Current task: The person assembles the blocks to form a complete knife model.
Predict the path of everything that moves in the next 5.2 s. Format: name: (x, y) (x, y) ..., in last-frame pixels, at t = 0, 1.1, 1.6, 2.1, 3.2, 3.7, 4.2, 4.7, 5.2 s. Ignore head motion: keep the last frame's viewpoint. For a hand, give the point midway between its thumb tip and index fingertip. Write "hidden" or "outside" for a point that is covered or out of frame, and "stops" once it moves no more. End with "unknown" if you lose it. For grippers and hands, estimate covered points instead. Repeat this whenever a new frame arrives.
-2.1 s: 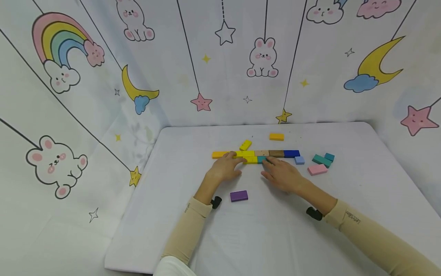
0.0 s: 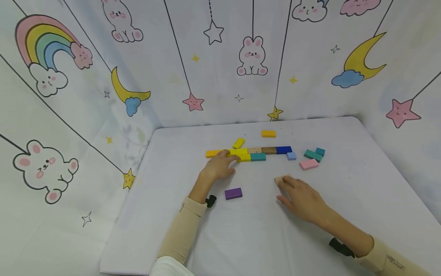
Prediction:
plain wooden rectangular block: (282, 181) (278, 165) (275, 160) (274, 156) stops
right hand: (280, 191) (276, 176) (273, 170) (272, 167) (271, 165) (285, 163) (289, 164) (289, 165) unknown

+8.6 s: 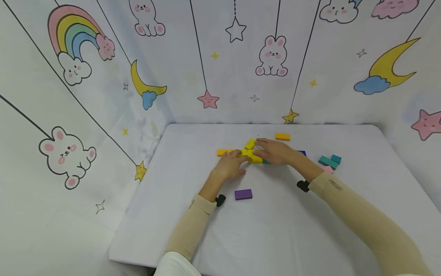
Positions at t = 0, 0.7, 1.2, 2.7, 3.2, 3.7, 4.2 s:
yellow rectangular block: (251, 143) (252, 143) (260, 142) (288, 142) (297, 143) (307, 144) (313, 146)
right hand: (256, 148) (254, 149) (259, 149) (287, 148) (295, 148) (305, 149) (309, 154)

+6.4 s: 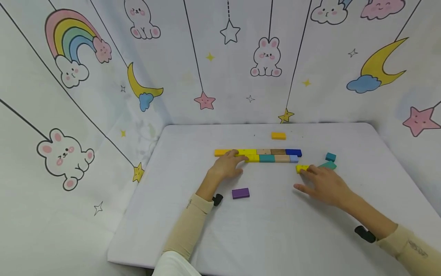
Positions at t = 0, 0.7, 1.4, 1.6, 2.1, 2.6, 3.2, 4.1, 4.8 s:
yellow rectangular block: (305, 169) (286, 173) (268, 171) (265, 170) (259, 167) (255, 165) stops
right hand: (301, 181) (287, 185) (270, 183) (266, 182) (260, 179) (257, 178) (254, 177) (254, 181) (244, 206)

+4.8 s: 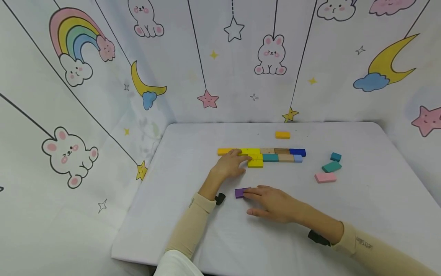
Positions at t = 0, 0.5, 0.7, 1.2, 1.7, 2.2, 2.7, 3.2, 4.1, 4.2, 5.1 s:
purple rectangular block: (243, 193) (247, 191) (251, 189) (260, 186) (269, 179) (273, 174) (273, 168) (271, 165) stops
right hand: (247, 205) (251, 205) (254, 203) (263, 199) (272, 192) (275, 186) (275, 181) (274, 177) unknown

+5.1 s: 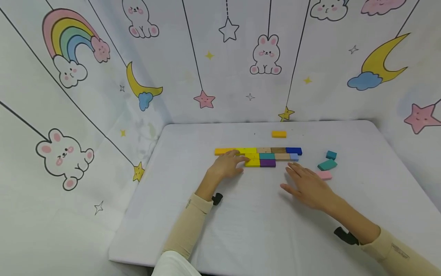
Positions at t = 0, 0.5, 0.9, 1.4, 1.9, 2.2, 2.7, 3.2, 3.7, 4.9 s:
pink rectangular block: (322, 176) (321, 176) (321, 176) (318, 176) (313, 175) (310, 175) (303, 173) (297, 171) hidden (286, 163)
right hand: (287, 179) (311, 181) (319, 185) (319, 188) (313, 189) (309, 188) (301, 186) (296, 184) unknown

